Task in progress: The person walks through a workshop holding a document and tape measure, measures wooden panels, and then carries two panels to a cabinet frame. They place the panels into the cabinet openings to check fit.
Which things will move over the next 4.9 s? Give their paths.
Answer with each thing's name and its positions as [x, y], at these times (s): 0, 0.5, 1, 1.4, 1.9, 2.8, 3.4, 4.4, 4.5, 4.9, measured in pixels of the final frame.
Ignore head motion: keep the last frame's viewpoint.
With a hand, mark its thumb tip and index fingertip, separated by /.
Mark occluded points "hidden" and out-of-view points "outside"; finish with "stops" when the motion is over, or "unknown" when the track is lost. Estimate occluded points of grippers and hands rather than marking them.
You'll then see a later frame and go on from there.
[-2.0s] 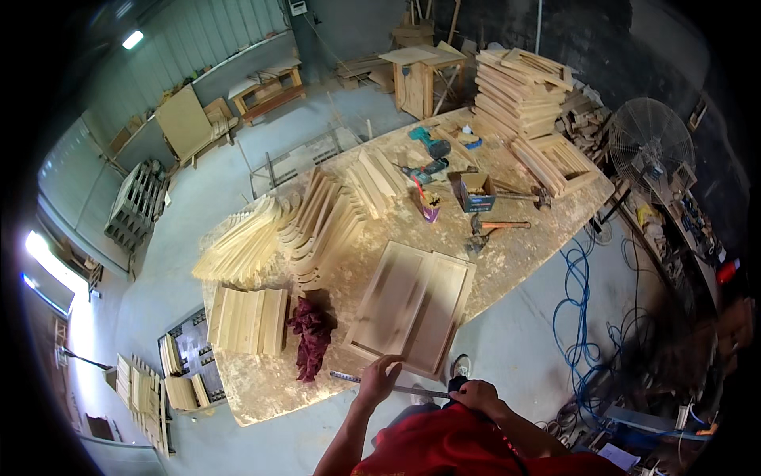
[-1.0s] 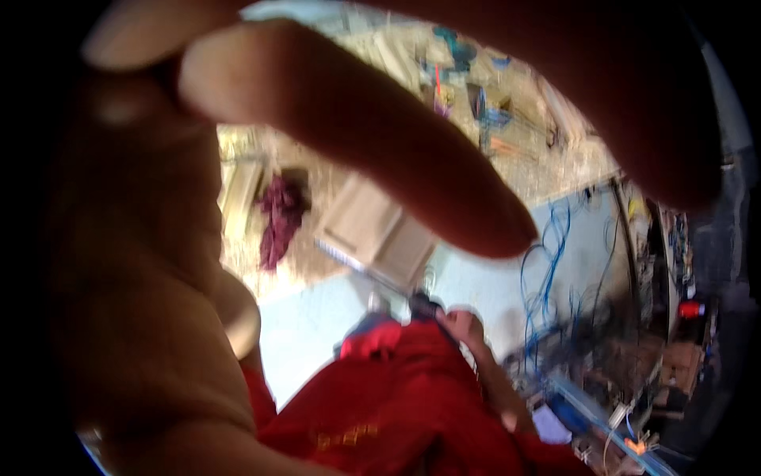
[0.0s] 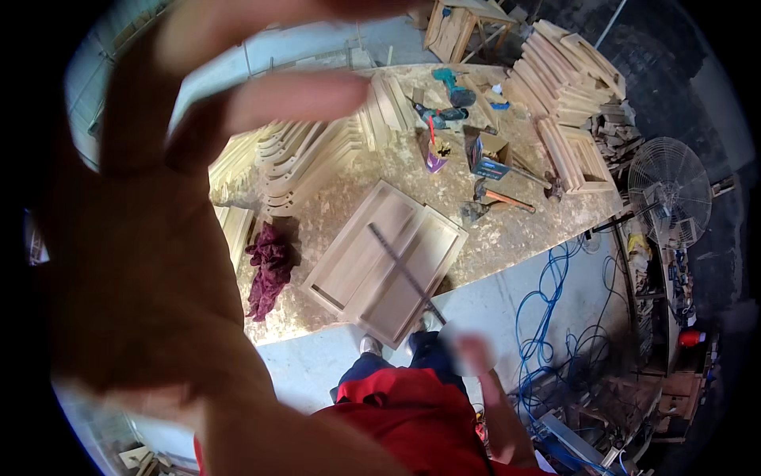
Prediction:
tape measure: [411, 280] [430, 222] [426, 219] [426, 225] [426, 223] [427, 223] [425, 226] [421, 226] [421, 226] [428, 217]
wooden cabinet door panel: [360, 250] [358, 238] [362, 244] [360, 244] [362, 244] [343, 263] [367, 234] [365, 232] [367, 228] [371, 224]
left hand: [340, 254]/[312, 130] [390, 285]/[376, 257] [379, 279]/[375, 252] [376, 281]/[370, 253] [376, 285]/[364, 259] [353, 342]/[350, 351] [396, 256]/[387, 241] [399, 249]/[393, 225] [408, 240]/[404, 215] [417, 226]/[415, 208]
right hand: [461, 336]/[463, 343] [473, 254]/[476, 262] [473, 243]/[477, 250] [477, 251]/[481, 259] stops

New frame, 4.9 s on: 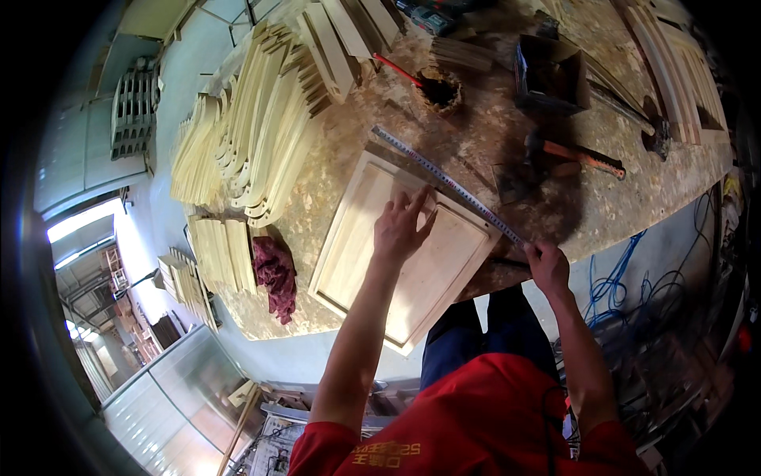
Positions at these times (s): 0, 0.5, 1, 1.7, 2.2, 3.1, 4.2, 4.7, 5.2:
tape measure: [454, 187] [456, 190] [444, 202] [443, 205] [443, 205] [444, 206] [530, 216] [530, 216] hidden
wooden cabinet door panel: [363, 232] [362, 233] [358, 241] [363, 242] [362, 242] [362, 241] [368, 238] [328, 332] [289, 407]
wooden cabinet door panel: [435, 274] [435, 274] [435, 274] [435, 274] [435, 274] [435, 274] [430, 271] [437, 278] [235, 369]
left hand: [431, 218]/[426, 188] [431, 219]/[435, 184] [422, 238]/[404, 219] [413, 248]/[397, 230] [412, 247]/[395, 230] [412, 247]/[396, 230] [349, 245]/[340, 240] [340, 350]/[329, 346] [300, 420]/[300, 416]
right hand: [528, 245]/[534, 253] [528, 251]/[535, 259] [522, 250]/[528, 258] [519, 251]/[526, 258] [519, 250]/[526, 256] [519, 250]/[527, 256] [456, 304]/[457, 304] [488, 268]/[486, 265] [272, 353]/[267, 338]

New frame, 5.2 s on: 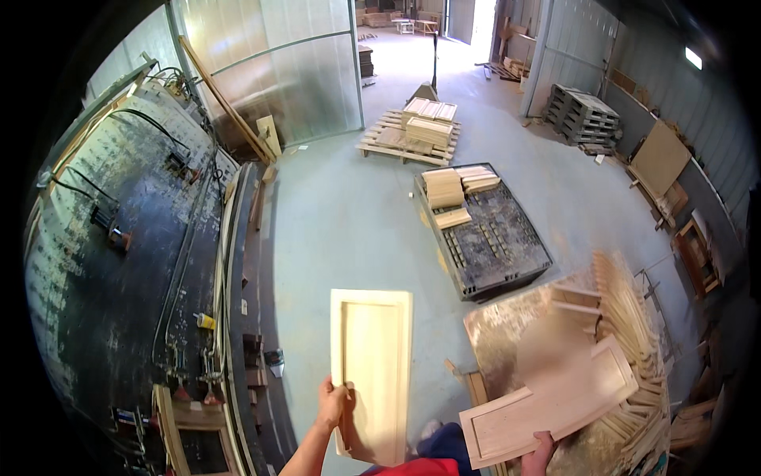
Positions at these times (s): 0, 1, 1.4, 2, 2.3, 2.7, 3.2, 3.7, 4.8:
wooden cabinet door panel: [372, 372] [316, 153] [356, 122] [411, 97] [435, 97] [464, 90] [467, 72] [452, 61] [419, 54]
wooden cabinet door panel: [549, 405] [432, 184] [429, 153] [468, 139] [482, 145] [518, 120] [518, 106] [493, 86] [443, 56]
left hand: [347, 386]/[348, 380] [313, 146]/[318, 157] [358, 121]/[354, 124] [413, 97]/[409, 97] [436, 95]/[435, 98] [463, 87]/[464, 93] [463, 68]/[461, 73] [451, 60]/[449, 61] [422, 54]/[420, 55]
right hand: [536, 436]/[542, 426] [434, 196]/[437, 194] [429, 163]/[434, 164] [464, 146]/[470, 149] [478, 153]/[483, 156] [518, 124]/[521, 126] [520, 106]/[524, 107] [500, 86]/[502, 88] [453, 56]/[453, 57]

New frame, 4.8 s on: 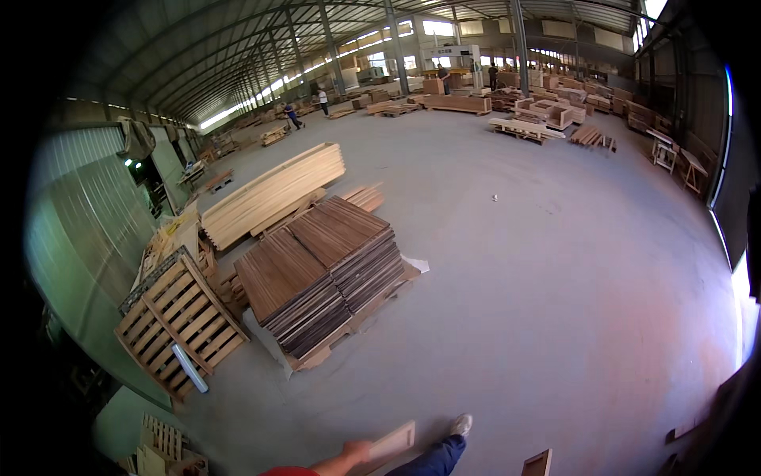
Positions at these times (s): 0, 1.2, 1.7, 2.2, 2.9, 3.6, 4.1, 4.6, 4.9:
wooden cabinet door panel: [383, 447] [566, 241] [582, 194] [593, 176] [606, 158] [614, 146] [618, 143] [613, 136] [610, 134]
wooden cabinet door panel: [537, 464] [638, 263] [631, 241] [639, 205] [642, 178] [644, 163] [641, 149] [632, 139] [626, 133]
left hand: [366, 461]/[367, 454] [563, 244]/[558, 245] [582, 195]/[578, 195] [595, 176]/[591, 177] [607, 157]/[603, 158] [615, 145]/[612, 145] [619, 142]/[616, 143] [615, 136]/[610, 136] [614, 134]/[611, 135]
right hand: outside [633, 269]/[635, 272] [638, 243]/[640, 246] [646, 209]/[647, 210] [645, 178]/[646, 179] [646, 162]/[647, 163] [643, 149]/[644, 150] [634, 139]/[635, 140] [630, 133]/[630, 134]

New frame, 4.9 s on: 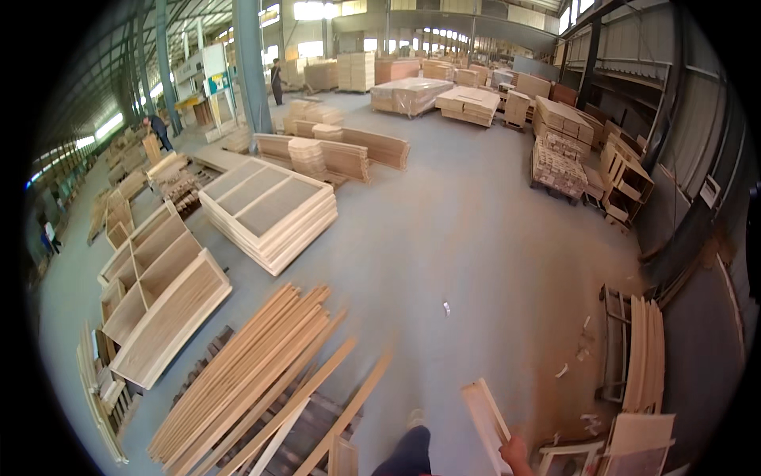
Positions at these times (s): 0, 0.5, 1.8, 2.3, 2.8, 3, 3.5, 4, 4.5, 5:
wooden cabinet door panel: [342, 459] [351, 364] [221, 246] [180, 250] [167, 212] [181, 208] [199, 239] [200, 246] stops
wooden cabinet door panel: [489, 426] [481, 307] [295, 198] [262, 198] [243, 203] [241, 208] [247, 219] [249, 221] [245, 218] [238, 213]
left hand: outside/[334, 473] [364, 395]/[347, 390] [230, 250]/[225, 254] [184, 253]/[181, 255] [167, 213]/[164, 216] [180, 208]/[177, 210] [200, 240]/[196, 241] [201, 249]/[197, 250] stops
right hand: [502, 450]/[509, 443] [495, 316]/[498, 313] [308, 184]/[305, 186] [267, 193]/[269, 193] [247, 198]/[249, 198] [247, 203]/[249, 203] [250, 213]/[252, 215] [250, 214]/[254, 217] [247, 210]/[252, 213] [238, 205]/[242, 211]

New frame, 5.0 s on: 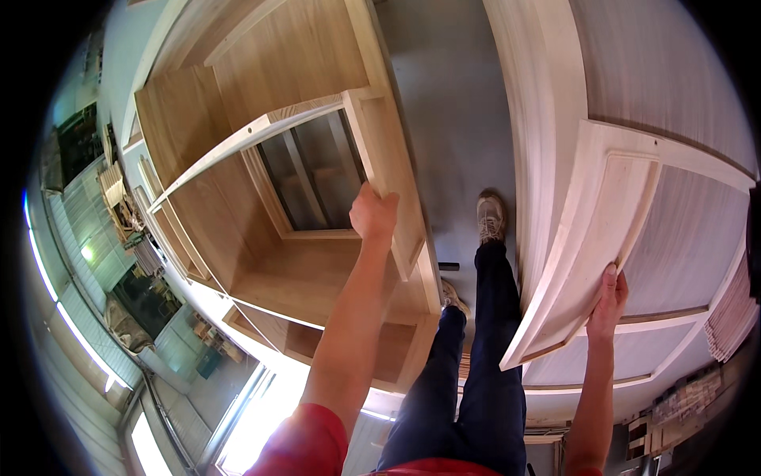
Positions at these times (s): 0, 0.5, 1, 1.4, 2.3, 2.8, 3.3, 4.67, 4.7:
wooden cabinet door panel: [386, 178] [374, 180] [381, 156] stops
wooden cabinet door panel: [589, 244] [522, 229] [344, 206] [330, 209] [322, 207] [327, 205] [324, 200] [329, 205] [329, 205]
left hand: [391, 198]/[376, 199] [383, 197]/[364, 200] [348, 232]/[339, 226] [342, 235]/[332, 233] [291, 176]/[240, 152] [289, 177]/[242, 154] [280, 177]/[233, 154] [284, 181]/[238, 159] [284, 181]/[238, 159]
right hand: [611, 266]/[601, 260] [553, 252]/[544, 252] [377, 217]/[387, 198] [377, 224]/[385, 199] [371, 234]/[374, 214] [371, 227]/[372, 209] [359, 198]/[361, 180] stops

